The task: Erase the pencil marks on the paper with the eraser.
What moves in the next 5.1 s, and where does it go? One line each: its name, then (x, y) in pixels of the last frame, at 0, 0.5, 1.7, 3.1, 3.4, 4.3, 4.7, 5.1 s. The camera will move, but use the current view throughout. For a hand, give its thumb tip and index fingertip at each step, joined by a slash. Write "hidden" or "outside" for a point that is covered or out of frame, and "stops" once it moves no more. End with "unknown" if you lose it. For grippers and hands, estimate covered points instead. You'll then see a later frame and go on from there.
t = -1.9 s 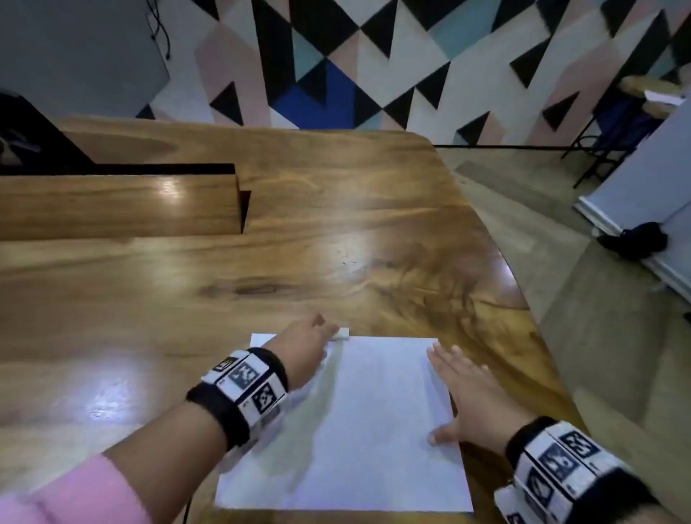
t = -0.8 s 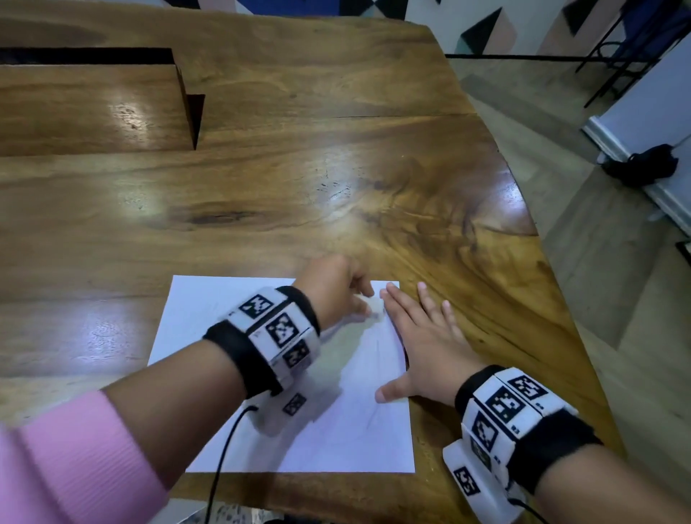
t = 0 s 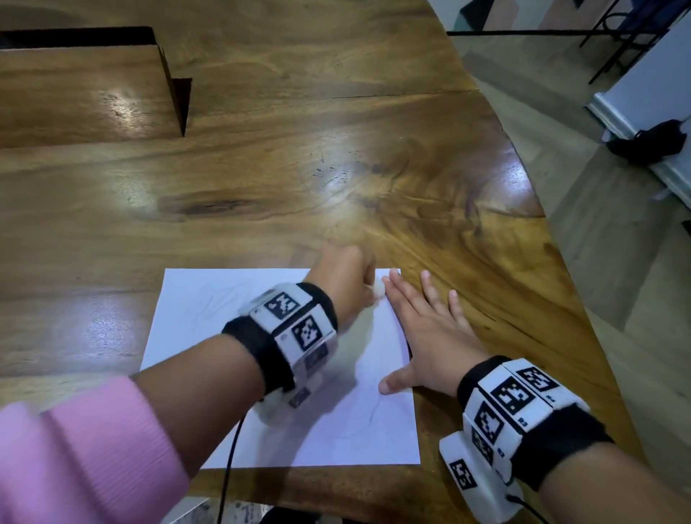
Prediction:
small white eraser: (379, 290) (378, 354) (358, 314) (383, 398) (377, 386) (361, 351) (363, 386) (355, 413)
left hand: (375, 293)/(375, 290) (375, 350)/(373, 344) (353, 308)/(352, 307) (374, 378)/(373, 383) (359, 407)/(362, 414) (354, 347)/(352, 350) (348, 381)/(353, 389) (344, 402)/(345, 411)
right hand: (373, 388)/(385, 272) (372, 389)/(383, 272) (371, 391)/(383, 274) (386, 433)/(381, 286) stops

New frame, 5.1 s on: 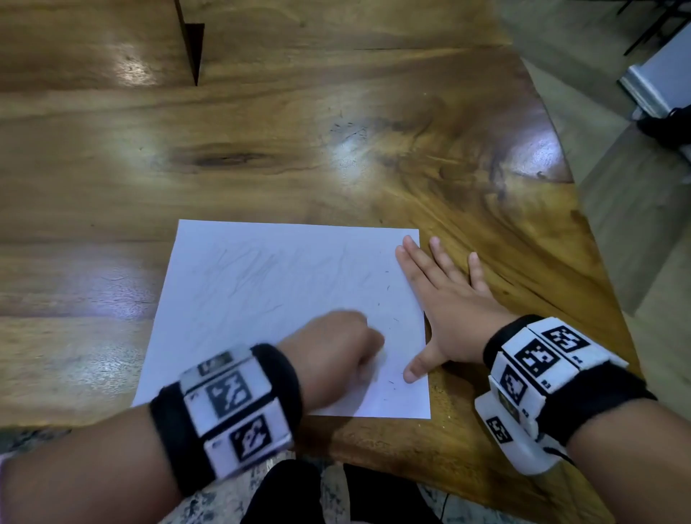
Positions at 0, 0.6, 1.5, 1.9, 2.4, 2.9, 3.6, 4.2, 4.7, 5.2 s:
small white eraser: (368, 367) (394, 319) (369, 354) (356, 316) (398, 250) (395, 288) (401, 304) (382, 282) (375, 301) (390, 270)
left hand: (357, 357)/(359, 365) (384, 306)/(385, 305) (367, 340)/(364, 346) (362, 309)/(353, 307) (398, 249)/(392, 244) (397, 280)/(390, 279) (394, 295)/(393, 299) (378, 278)/(376, 276) (372, 292)/(368, 295) (386, 265)/(382, 262)
right hand: (398, 390)/(399, 248) (399, 390)/(399, 248) (399, 389)/(399, 247) (427, 396)/(424, 255) (397, 367)/(406, 243) (399, 369)/(406, 245) (399, 367)/(409, 242) (399, 368)/(409, 244) stops

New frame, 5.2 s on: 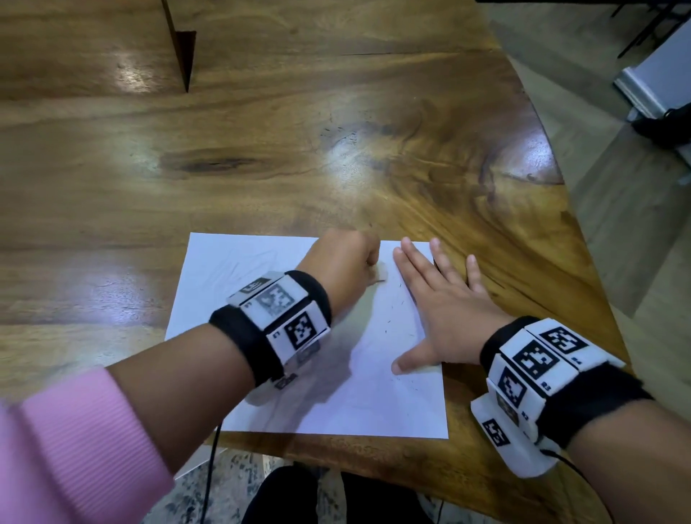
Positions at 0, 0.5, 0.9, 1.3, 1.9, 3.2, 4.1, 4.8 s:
small white eraser: (379, 272) (383, 318) (380, 352) (375, 363) (374, 300) (366, 388) (385, 386) (367, 374)
left hand: (374, 267)/(370, 264) (378, 307)/(381, 305) (375, 342)/(377, 346) (370, 350)/(371, 358) (369, 293)/(372, 290) (369, 374)/(363, 377) (382, 372)/(384, 380) (366, 365)/(361, 374)
right hand: (385, 376)/(395, 247) (386, 381)/(396, 248) (386, 381)/(396, 248) (386, 381)/(397, 248) (385, 381)/(396, 248) (381, 321)/(395, 246) stops

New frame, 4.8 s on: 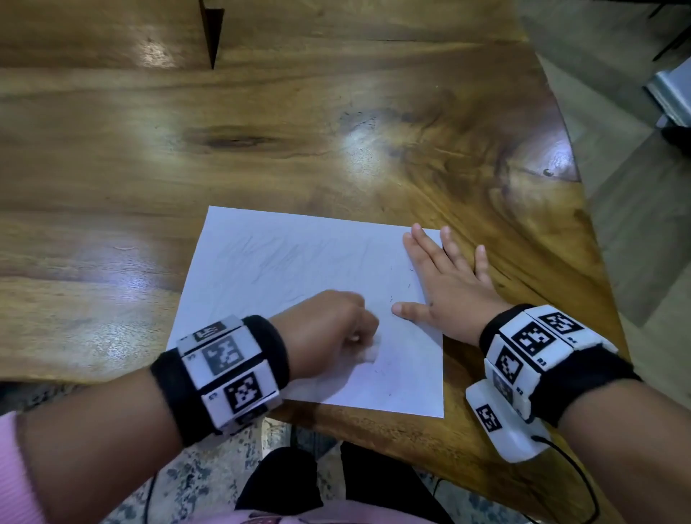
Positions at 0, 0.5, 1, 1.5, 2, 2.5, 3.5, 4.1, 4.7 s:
small white eraser: (369, 351) (369, 387) (383, 315) (368, 275) (347, 353) (359, 283) (364, 236) (354, 299) (362, 262)
left hand: (369, 343)/(363, 351) (371, 375)/(363, 377) (382, 318)/(380, 321) (372, 272)/(365, 267) (350, 349)/(346, 343) (358, 278)/(347, 279) (364, 233)/(362, 227) (356, 300)/(344, 296) (363, 258)/(361, 255)
right hand: (387, 302)/(406, 232) (387, 303)/(405, 232) (387, 302)/(405, 230) (385, 301)/(390, 232) (362, 303)/(374, 221) (362, 304)/(379, 219) (361, 306)/(382, 218) (362, 312)/(387, 219) (362, 312)/(387, 219)

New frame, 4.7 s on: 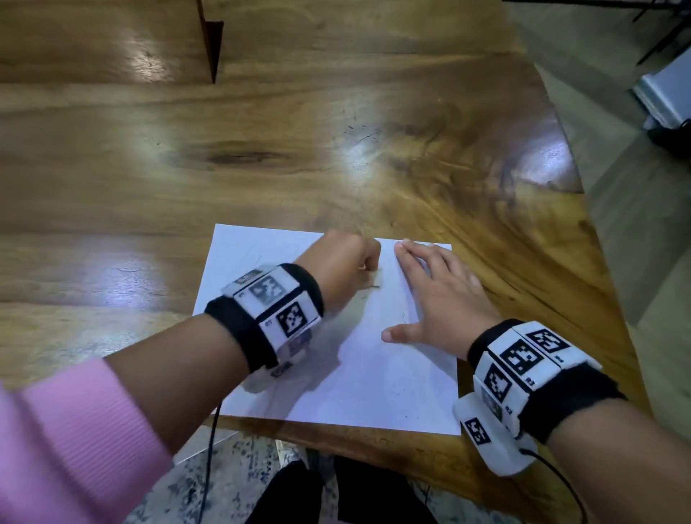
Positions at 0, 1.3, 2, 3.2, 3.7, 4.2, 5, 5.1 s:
small white eraser: (374, 279) (366, 391) (378, 390) (359, 365) (360, 386) (336, 406) (372, 405) (386, 358)
left hand: (374, 275)/(371, 271) (359, 387)/(356, 395) (371, 378)/(372, 387) (360, 361)/(350, 368) (353, 379)/(346, 391) (325, 398)/(331, 408) (360, 395)/(372, 400) (376, 355)/(378, 361)
right hand: (375, 329)/(397, 234) (396, 313)/(368, 254) (396, 313)/(368, 255) (396, 316)/(372, 253) (393, 359)/(378, 256) stops

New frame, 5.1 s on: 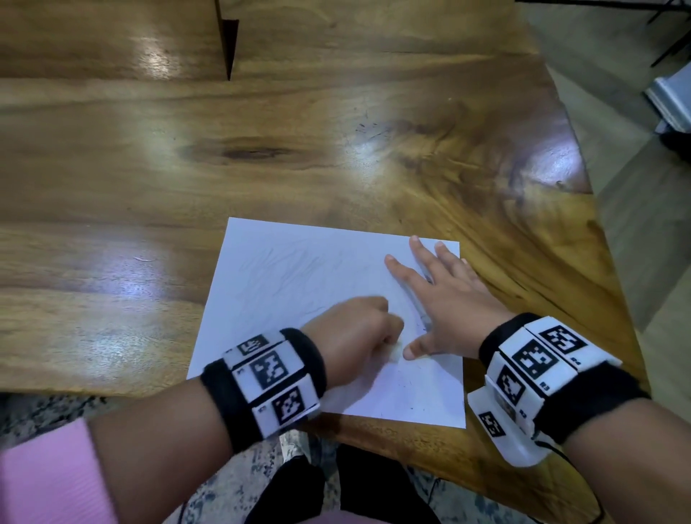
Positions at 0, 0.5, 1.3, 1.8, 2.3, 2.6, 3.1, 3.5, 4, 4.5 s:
small white eraser: (393, 351) (352, 314) (350, 299) (365, 269) (376, 238) (347, 276) (354, 242) (347, 253) (365, 242) (369, 245)
left hand: (383, 348)/(385, 354) (363, 310)/(352, 306) (354, 299)/(344, 295) (361, 263)/(360, 260) (373, 236)/(370, 231) (342, 270)/(342, 268) (351, 240)/(351, 237) (345, 252)/(344, 248) (364, 238)/(362, 235) (365, 243)/(364, 244)
right hand: (399, 353)/(384, 252) (389, 346)/(385, 249) (362, 334)/(384, 233) (361, 333)/(384, 232) (362, 333)/(383, 231) (362, 336)/(371, 235) (364, 336)/(369, 237) (363, 336)/(368, 236) (363, 337)/(380, 233) (363, 336)/(381, 233)

